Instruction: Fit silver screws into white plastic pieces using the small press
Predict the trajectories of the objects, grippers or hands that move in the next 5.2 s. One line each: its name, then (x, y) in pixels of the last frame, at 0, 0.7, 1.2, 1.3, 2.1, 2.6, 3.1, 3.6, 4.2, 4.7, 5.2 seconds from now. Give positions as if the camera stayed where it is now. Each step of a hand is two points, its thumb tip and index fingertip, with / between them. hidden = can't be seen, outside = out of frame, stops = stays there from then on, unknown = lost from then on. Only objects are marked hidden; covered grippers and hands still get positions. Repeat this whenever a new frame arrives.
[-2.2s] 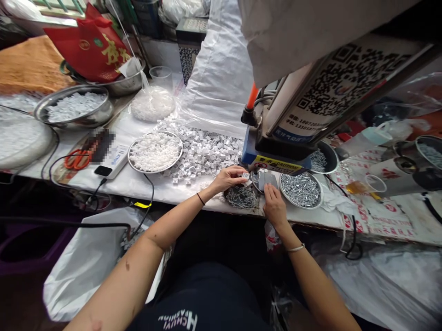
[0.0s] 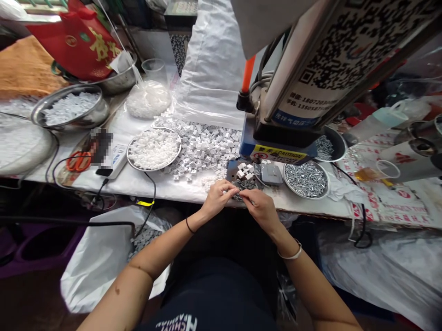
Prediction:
small white plastic piece: hidden hidden (216, 160) (216, 167) (235, 192) (244, 180) (246, 167) hidden hidden hidden hidden
thin silver screw: (240, 194) (240, 195) (248, 198) (247, 199) (240, 194) (249, 183) hidden hidden hidden hidden hidden
left hand: (238, 189)/(238, 193) (234, 188)/(236, 194) (217, 172)/(218, 171) (219, 172)/(218, 168) (235, 188)/(236, 189) (239, 179)/(240, 176) (247, 174)/(247, 161) (249, 172)/(250, 164) (242, 166)/(245, 161) (247, 164)/(248, 160) (248, 156)/(247, 163)
right hand: (243, 195)/(237, 194) (240, 196)/(236, 193) (245, 201)/(246, 196) (244, 201)/(244, 196) (240, 194)/(233, 189) (250, 183)/(245, 177) (253, 169)/(245, 169) (257, 174)/(244, 168) (266, 186)/(259, 179) (247, 176)/(244, 169) (253, 165)/(252, 160)

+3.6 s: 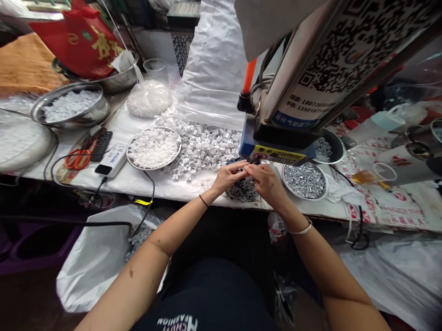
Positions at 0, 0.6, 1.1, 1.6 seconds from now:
left hand: (247, 173)/(249, 165) (241, 167)/(244, 161) (246, 164)/(247, 161) (248, 157)/(246, 164)
right hand: (256, 175)/(243, 169) (265, 186)/(258, 180) (246, 176)/(243, 170) (252, 166)/(251, 160)

